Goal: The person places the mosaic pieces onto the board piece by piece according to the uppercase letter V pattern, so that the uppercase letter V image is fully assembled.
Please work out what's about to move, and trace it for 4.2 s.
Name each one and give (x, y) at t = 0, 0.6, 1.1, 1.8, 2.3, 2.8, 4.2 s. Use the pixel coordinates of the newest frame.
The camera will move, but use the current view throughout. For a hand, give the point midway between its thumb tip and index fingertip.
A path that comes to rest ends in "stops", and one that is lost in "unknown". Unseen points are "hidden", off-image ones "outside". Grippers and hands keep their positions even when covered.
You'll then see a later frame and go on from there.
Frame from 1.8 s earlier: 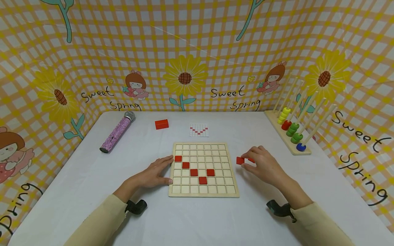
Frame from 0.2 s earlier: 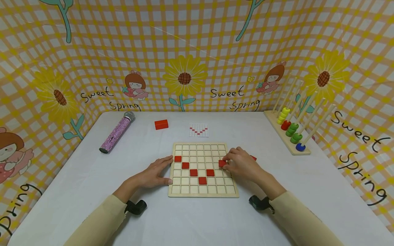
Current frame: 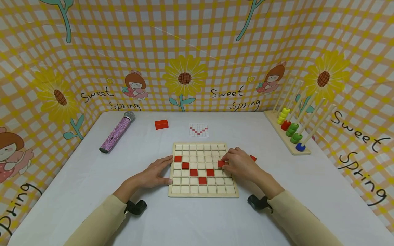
right hand: (232, 164) (229, 165) (228, 166) (228, 166) (229, 163) (235, 157) (255, 152)

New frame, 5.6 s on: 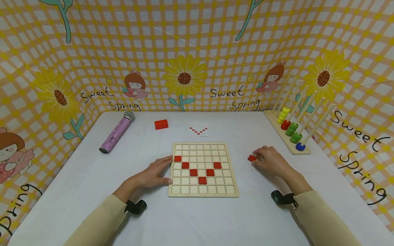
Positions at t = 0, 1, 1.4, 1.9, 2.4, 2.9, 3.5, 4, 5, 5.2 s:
red square mosaic tile: (252, 159) (252, 158) (252, 158) (252, 158) (252, 158) (251, 157) (250, 155) (247, 154) (236, 154) (234, 155)
right hand: (263, 158) (263, 158) (263, 158) (264, 158) (264, 158) (263, 157) (262, 156) (259, 155) (249, 156) (246, 156)

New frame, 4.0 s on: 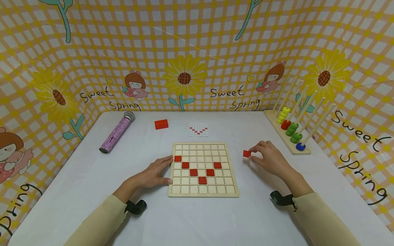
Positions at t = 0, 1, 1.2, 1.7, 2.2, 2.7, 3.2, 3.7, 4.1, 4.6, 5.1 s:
red square mosaic tile: (247, 154) (237, 154) (234, 155) (229, 156) (226, 156) stops
right hand: (259, 155) (249, 156) (246, 156) (241, 156) (238, 157) stops

